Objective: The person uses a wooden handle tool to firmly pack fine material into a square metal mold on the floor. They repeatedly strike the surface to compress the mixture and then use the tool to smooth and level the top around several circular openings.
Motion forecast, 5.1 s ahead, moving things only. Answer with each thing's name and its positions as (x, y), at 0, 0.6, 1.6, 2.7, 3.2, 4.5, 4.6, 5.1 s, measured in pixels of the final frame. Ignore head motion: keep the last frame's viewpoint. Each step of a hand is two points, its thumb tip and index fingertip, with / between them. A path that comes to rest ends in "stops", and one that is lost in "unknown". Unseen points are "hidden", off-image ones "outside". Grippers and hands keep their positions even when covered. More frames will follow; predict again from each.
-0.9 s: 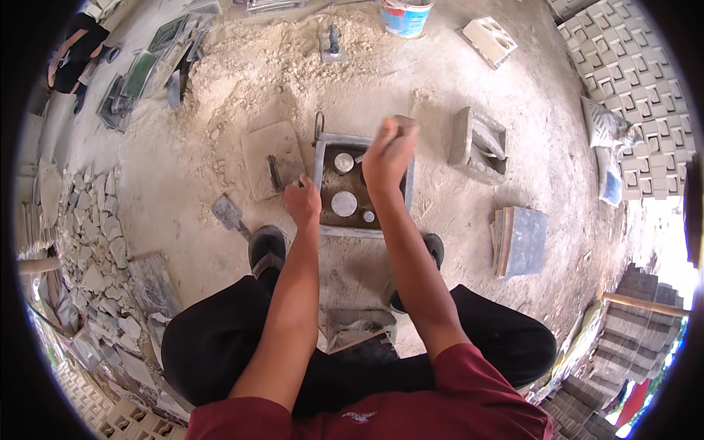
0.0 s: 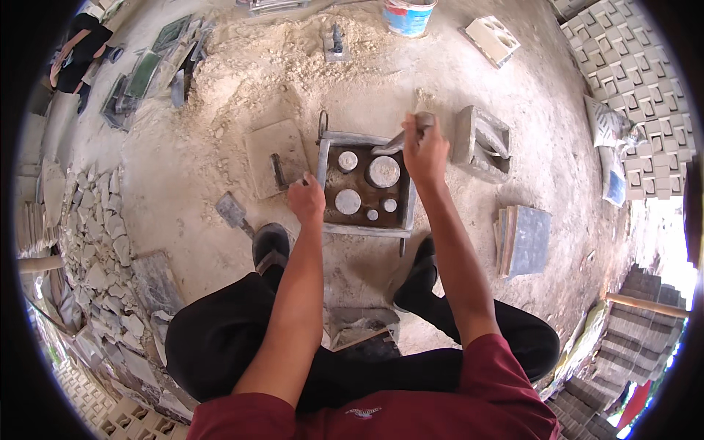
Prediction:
wooden tamping tool: (403, 136) (404, 139) (364, 121) (373, 132) (370, 119) (403, 135) (404, 139) (424, 142)
right hand: (408, 122)/(415, 127) (405, 124)/(410, 133) (349, 114)/(358, 123) (363, 110)/(371, 137) (363, 97)/(367, 128) (401, 110)/(398, 140) (408, 113)/(404, 142) (432, 121)/(425, 148)

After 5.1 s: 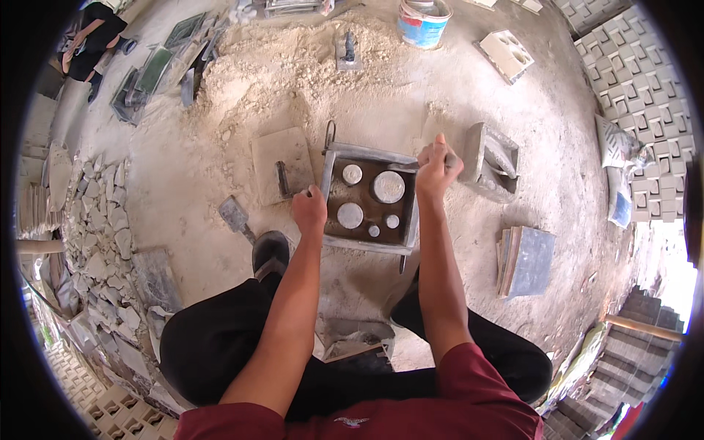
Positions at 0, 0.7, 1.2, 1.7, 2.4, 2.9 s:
wooden tamping tool: (431, 163) (409, 153) (354, 152) (402, 144) (424, 152) (407, 146)
right hand: (441, 142)/(433, 168) (402, 126)/(397, 152) (343, 125)/(348, 149) (386, 117)/(383, 145) (442, 127)/(437, 152) (417, 116)/(417, 140)

